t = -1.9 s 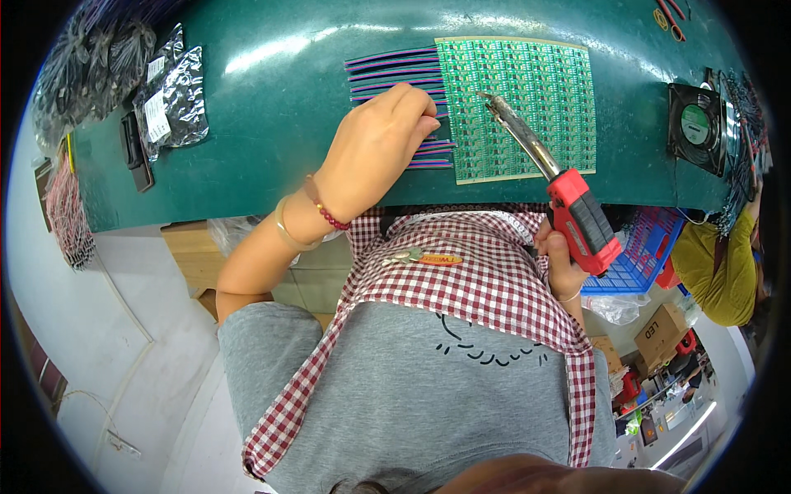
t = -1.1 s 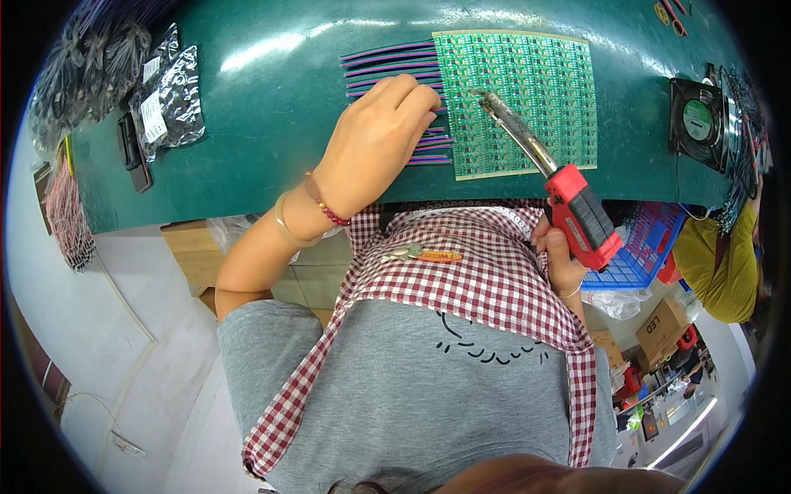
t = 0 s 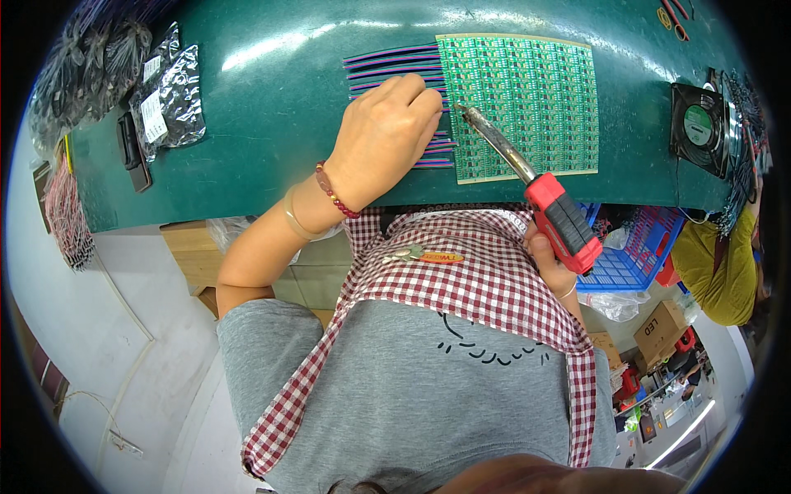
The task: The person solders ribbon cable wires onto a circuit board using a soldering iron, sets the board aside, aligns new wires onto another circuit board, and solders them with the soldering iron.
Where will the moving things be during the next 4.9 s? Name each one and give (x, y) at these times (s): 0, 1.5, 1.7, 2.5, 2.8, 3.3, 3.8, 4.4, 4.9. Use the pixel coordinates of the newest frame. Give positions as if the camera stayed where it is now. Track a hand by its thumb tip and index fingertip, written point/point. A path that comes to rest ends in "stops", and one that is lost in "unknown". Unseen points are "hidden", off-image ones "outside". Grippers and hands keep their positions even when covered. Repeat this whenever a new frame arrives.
red and black soldering iron: (540, 193) (536, 196) (544, 199) (537, 195) (541, 196) (551, 200) (558, 198) (559, 198) (543, 196)
left hand: (431, 113)/(428, 111) (433, 112)/(428, 108) (434, 113)/(429, 109) (434, 113)/(428, 109) (433, 113)/(429, 108) (434, 113)/(429, 107) (421, 128)/(419, 119) (428, 125)/(427, 119) (428, 123)/(429, 116)
right hand: (524, 237)/(529, 222) (522, 240)/(527, 225) (524, 242)/(530, 227) (523, 240)/(528, 225) (523, 242)/(530, 226) (530, 243)/(533, 229) (536, 241)/(539, 228) (544, 241)/(540, 236) (524, 240)/(529, 226)

